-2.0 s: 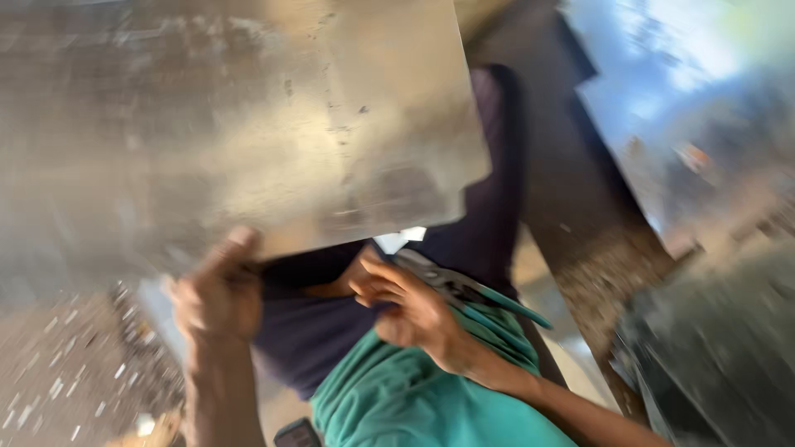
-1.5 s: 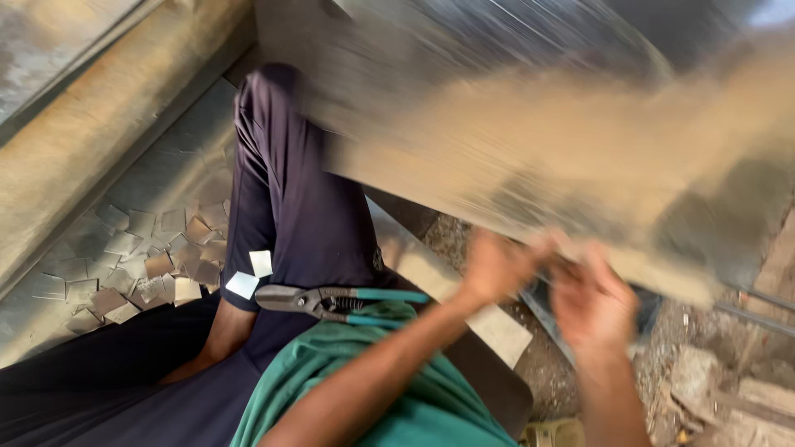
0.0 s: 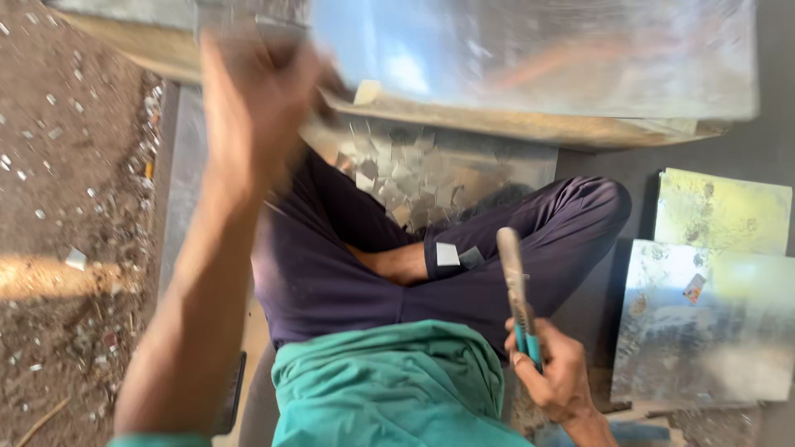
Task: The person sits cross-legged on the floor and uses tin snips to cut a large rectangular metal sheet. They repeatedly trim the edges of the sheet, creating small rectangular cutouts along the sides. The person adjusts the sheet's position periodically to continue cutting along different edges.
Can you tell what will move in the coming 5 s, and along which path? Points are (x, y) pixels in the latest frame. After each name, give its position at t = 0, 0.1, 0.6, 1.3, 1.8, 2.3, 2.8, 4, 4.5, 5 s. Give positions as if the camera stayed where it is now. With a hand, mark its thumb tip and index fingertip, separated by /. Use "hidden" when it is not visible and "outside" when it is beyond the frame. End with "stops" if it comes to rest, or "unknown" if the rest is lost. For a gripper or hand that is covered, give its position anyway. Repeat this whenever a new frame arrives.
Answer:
tin snips with teal handles: (520, 310) (533, 315) (428, 227) (443, 227) (532, 277) (530, 263) (544, 272) (426, 260) (427, 241) (492, 263)
large rectangular metal sheet: (534, 50) (543, 55) (470, 52) (464, 59) (406, 113) (396, 134) (403, 118) (451, 94) (447, 94) (411, 95)
left hand: (337, 57)/(347, 78) (368, 134)/(378, 147) (367, 157)/(368, 158) (365, 59)/(357, 108) (499, 181)/(497, 186) (510, 216)/(505, 201) (551, 161)/(518, 149) (363, 183)/(367, 181) (366, 180)/(369, 178) (408, 125)/(408, 148)
right hand: (518, 353)/(510, 339) (511, 345)/(496, 332) (438, 298)/(411, 262) (454, 281)/(447, 282) (508, 339)/(493, 296) (521, 329)/(510, 298) (534, 313)/(536, 310) (429, 325)/(412, 287) (434, 302)/(425, 293) (503, 326)/(480, 285)

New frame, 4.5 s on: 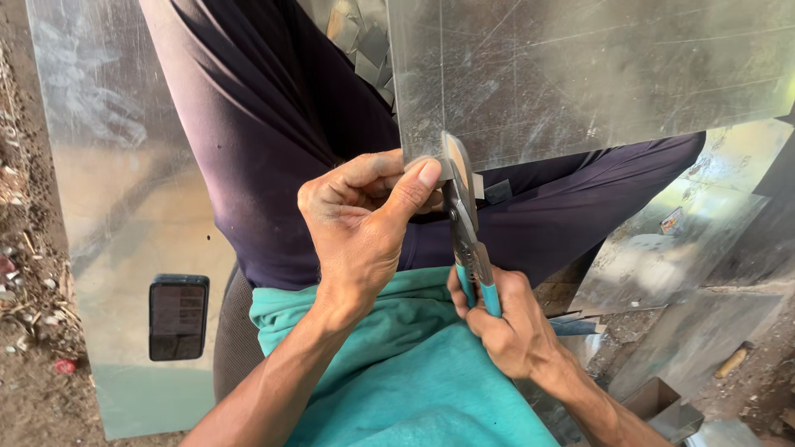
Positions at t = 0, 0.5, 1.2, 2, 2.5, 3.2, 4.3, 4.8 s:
tin snips with teal handles: (467, 236) (536, 269) (578, 238) (621, 247) (542, 254) (447, 214) (535, 264) (540, 247)
large rectangular metal sheet: (590, 68) (523, 50) (519, 63) (528, 16) outside outside (444, 45) (472, 58)
left hand: (422, 177)/(420, 168) (513, 109)/(490, 133) (632, 177)/(621, 163) (647, 189)/(632, 163) outside (384, 142)/(382, 128) (559, 193)/(548, 186) (568, 193)/(537, 139)
right hand: (474, 315)/(457, 296) (547, 343)/(516, 285) (545, 306)/(542, 258) (585, 288)/(577, 281) (524, 307)/(509, 306) (456, 313)/(418, 252) (513, 340)/(496, 288) (518, 318)/(506, 287)

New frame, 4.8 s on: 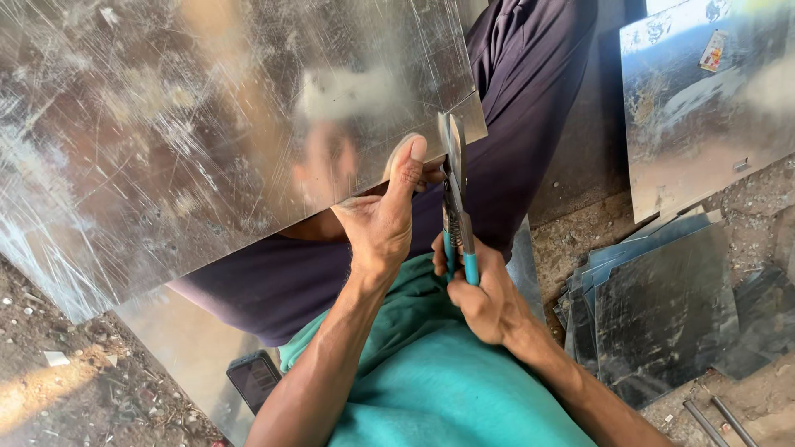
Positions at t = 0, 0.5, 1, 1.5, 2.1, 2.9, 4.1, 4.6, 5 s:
tin snips with teal handles: (456, 209) (485, 208) (460, 218) (390, 208) (396, 198) (498, 191) (453, 228) (476, 256) (476, 256)
large rectangular metal sheet: (224, 118) (178, 95) (152, 112) outside outside (283, 78) outside (277, 16) (658, 158)
left hand: (412, 156)/(361, 126) (419, 100)/(404, 98) (158, 188)/(147, 169) (265, 172)/(271, 162) (271, 172)/(276, 168) (478, 113)/(474, 101) (391, 115)/(414, 117) (299, 174)/(277, 145) (627, 301)/(616, 302)
right hand: (459, 287)/(443, 261) (493, 252)/(499, 247) (480, 268)/(481, 268) (419, 294)/(384, 253) (420, 262)/(410, 254) (484, 273)/(466, 234) (472, 276)/(483, 239) (431, 301)/(417, 221) (677, 345)/(676, 333)

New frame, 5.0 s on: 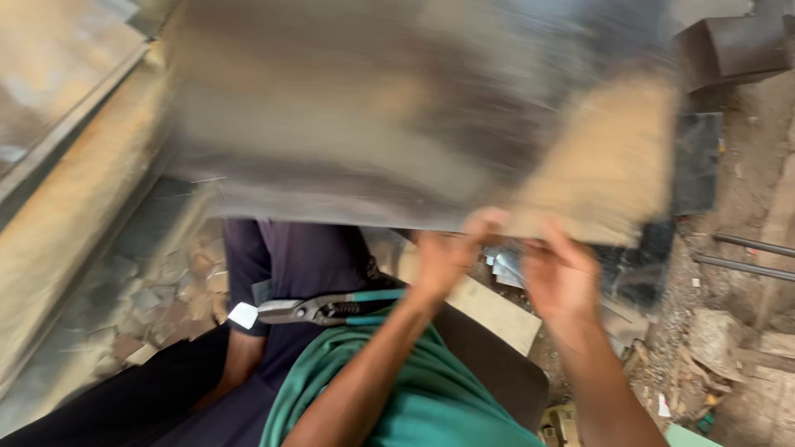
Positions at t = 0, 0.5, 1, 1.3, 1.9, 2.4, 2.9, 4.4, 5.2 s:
tin snips with teal handles: (333, 308) (333, 308) (334, 297) (322, 292) (249, 308) (177, 404) (148, 411) (243, 294) (269, 307)
large rectangular metal sheet: (429, 106) (569, 194) stops
left hand: (483, 234)/(484, 237) (316, 306)/(335, 270) (0, 339)/outside outside outside outside outside (150, 294)/(86, 308) outside
right hand: (553, 230)/(544, 222) (502, 202)/(511, 202) (373, 318)/(385, 277) (362, 297)/(365, 288) (319, 328)/(307, 337) (278, 414)/(249, 393) (237, 407)/(228, 397) (290, 325)/(292, 327) (341, 326)/(344, 326)

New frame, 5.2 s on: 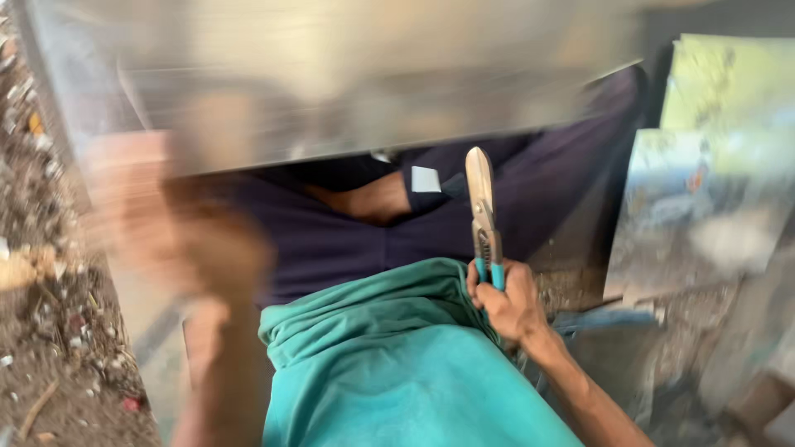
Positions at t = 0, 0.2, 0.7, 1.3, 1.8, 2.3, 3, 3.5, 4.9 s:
tin snips with teal handles: (484, 230) (434, 235) (402, 208) (479, 247) (514, 227) (512, 234) (506, 229) (417, 224) (507, 223)
large rectangular metal sheet: (373, 68) (467, 33) (449, 29) (410, 49) (373, 65) (400, 60) (320, 30) (460, 17) (356, 92)
left hand: (342, 157)/(339, 147) (328, 150)/(335, 146) (327, 147)/(334, 143) (340, 98)/(358, 164) (515, 164)/(498, 144) (529, 138)/(505, 116) (268, 172)/(265, 162) (319, 143)/(318, 131) (504, 156)/(491, 134)
right hand: (483, 292)/(474, 291) (453, 310)/(419, 272) (413, 280)/(392, 248) (505, 320)/(468, 288) (491, 292)/(479, 243) (517, 263)/(518, 258) (498, 290)/(492, 292) (426, 297)/(394, 254) (488, 302)/(472, 252)

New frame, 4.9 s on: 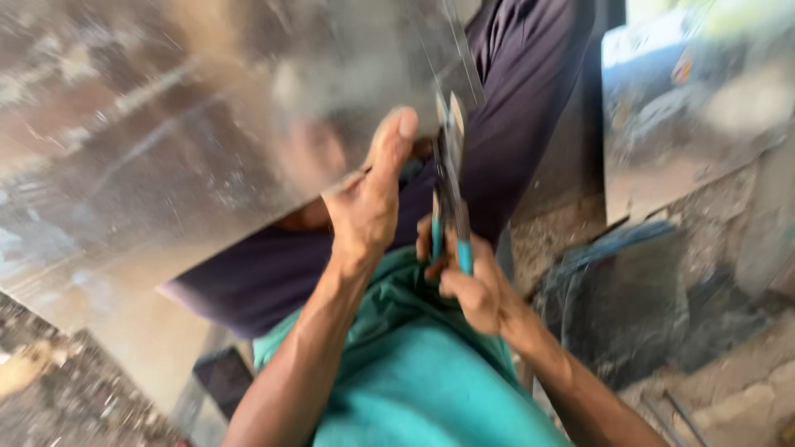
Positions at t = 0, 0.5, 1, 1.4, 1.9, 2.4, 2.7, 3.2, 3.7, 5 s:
tin snips with teal handles: (450, 192) (453, 180) (473, 174) (429, 209) (353, 211) (381, 204) (460, 215) (434, 178) (446, 179) (412, 227)
large rectangular metal sheet: (211, 124) (225, 101) (144, 95) (313, 32) (270, 27) (303, 48) (195, 38) (202, 72) (138, 30) (676, 254)
left hand: (406, 130)/(391, 107) (416, 121)/(372, 90) (390, 142)/(376, 123) (223, 208)/(223, 188) (225, 191)/(238, 178) (146, 71)/(197, 128) (314, 107)/(326, 145) (392, 124)/(338, 82) (342, 88)/(338, 78) (593, 324)/(585, 318)
right hand: (448, 283)/(423, 233) (454, 242)/(447, 239) (482, 228)/(478, 223) (455, 272)/(444, 268) (391, 288)/(355, 250) (411, 262)/(405, 260) (469, 285)/(443, 243) (430, 260)/(413, 215) (474, 214)/(485, 203) (593, 347)/(579, 347)

